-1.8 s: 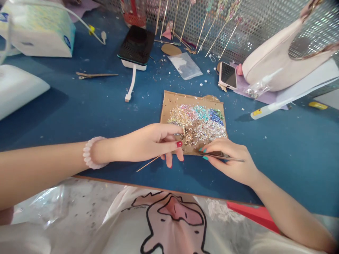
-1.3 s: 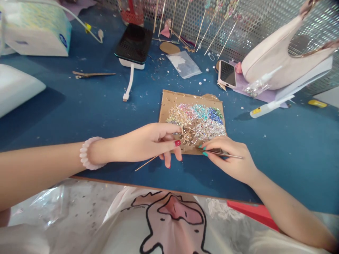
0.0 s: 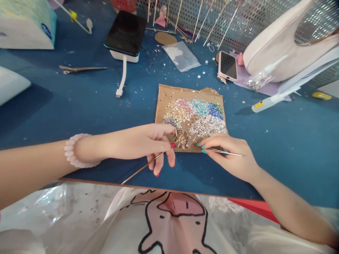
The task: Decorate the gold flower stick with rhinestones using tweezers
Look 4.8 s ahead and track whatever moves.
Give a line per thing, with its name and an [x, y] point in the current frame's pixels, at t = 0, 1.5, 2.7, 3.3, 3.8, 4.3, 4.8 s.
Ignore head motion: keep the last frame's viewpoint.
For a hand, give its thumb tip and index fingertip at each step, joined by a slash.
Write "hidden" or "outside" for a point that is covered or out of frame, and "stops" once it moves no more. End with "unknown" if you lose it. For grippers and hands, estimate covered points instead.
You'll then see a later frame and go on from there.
gold flower hair stick: [181, 139] [180, 140] [181, 147] stops
metal tweezers: [219, 151] [218, 151] [221, 162] [218, 157] [218, 155] stops
left hand: [180, 146]/[172, 146] [177, 145]/[170, 148] [179, 154]/[172, 158] [181, 152]/[178, 156] [181, 152]/[183, 151] [182, 152]/[184, 150] [181, 152]/[182, 152]
right hand: [207, 148]/[204, 150] [205, 150]/[203, 151] [206, 160]/[202, 163] [205, 155]/[203, 156] [203, 153]/[200, 155] stops

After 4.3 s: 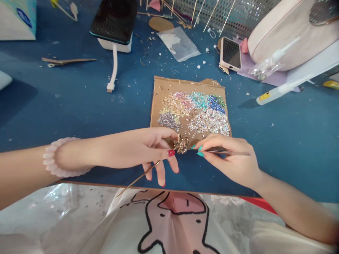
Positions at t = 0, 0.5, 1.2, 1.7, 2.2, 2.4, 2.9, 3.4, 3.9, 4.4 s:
metal tweezers: [219, 152] [220, 151] [220, 151] [220, 150] [220, 150] [220, 149] [221, 150] [223, 149] [222, 150] [226, 147]
left hand: [180, 151]/[183, 148] [180, 150]/[181, 150] [181, 150]/[184, 148] [180, 150]/[183, 148] [178, 151]/[184, 148] [181, 151]/[185, 145] [181, 151]/[183, 150] [183, 150]/[178, 154] [184, 150]/[180, 154] [183, 151]/[177, 157]
right hand: [203, 151]/[201, 154] [203, 152]/[200, 153] [202, 153]/[200, 153] [202, 151]/[200, 151] [202, 152]/[200, 151] [202, 151]/[200, 151] [203, 151]/[202, 151] [206, 150]/[204, 149] [203, 151]/[201, 151] [208, 146]/[206, 147]

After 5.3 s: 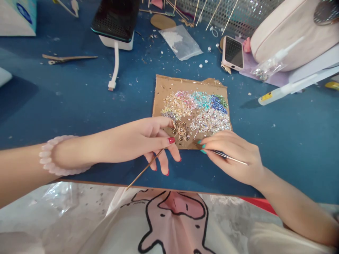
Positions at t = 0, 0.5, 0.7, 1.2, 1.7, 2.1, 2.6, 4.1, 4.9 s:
metal tweezers: [224, 155] [224, 148] stops
left hand: [180, 139]/[179, 139] [181, 138]/[180, 142] [179, 140]/[178, 141] [179, 139]/[177, 142] [180, 145]/[178, 141] [180, 143]/[179, 142] [180, 144]/[176, 144] stops
right hand: [207, 150]/[204, 151] [207, 146]/[206, 147] [207, 147]/[205, 147] [208, 146]/[209, 142] [206, 148]/[206, 144] stops

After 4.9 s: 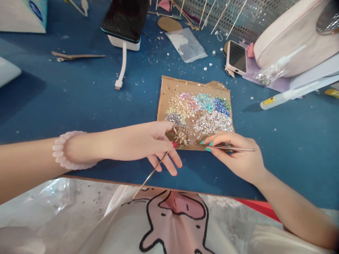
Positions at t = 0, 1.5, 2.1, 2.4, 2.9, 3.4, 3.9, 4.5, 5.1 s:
gold flower hair stick: [181, 135] [184, 137] [184, 137] [184, 138] [184, 139] [184, 140] [184, 140] [185, 141] [186, 145]
metal tweezers: [226, 148] [229, 160] [227, 163] [228, 165] [227, 164] [227, 164] [229, 164] [226, 158] [233, 156]
left hand: [184, 143]/[180, 144] [188, 149]/[198, 146] [189, 149]/[199, 150] [185, 153]/[198, 151] [183, 154]/[197, 152] [184, 153]/[198, 153] [182, 155]/[198, 153] [181, 156]/[197, 154] [183, 157]/[194, 160]
right hand: [209, 148]/[209, 147] [212, 153]/[209, 152] [214, 155]/[205, 154] [213, 156]/[206, 154] [212, 156]/[207, 154] [213, 156]/[207, 155] [211, 156]/[208, 154] [209, 154]/[210, 153] [209, 154]/[209, 151]

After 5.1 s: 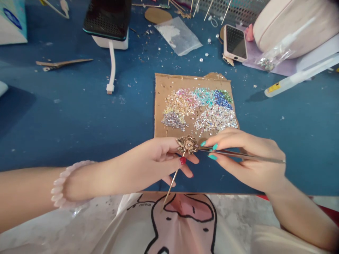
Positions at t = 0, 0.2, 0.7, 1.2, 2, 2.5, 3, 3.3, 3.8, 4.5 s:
metal tweezers: [239, 155] [242, 149] [241, 137] [246, 158] [246, 163] [246, 164] [245, 166] [247, 165] [245, 167] [246, 168]
right hand: [213, 153]/[213, 151] [216, 153]/[216, 149] [218, 145]/[224, 142] [218, 153]/[218, 156] [217, 157]/[217, 158] [218, 157]/[217, 158] [216, 157]/[216, 159] [220, 157]/[218, 160] stops

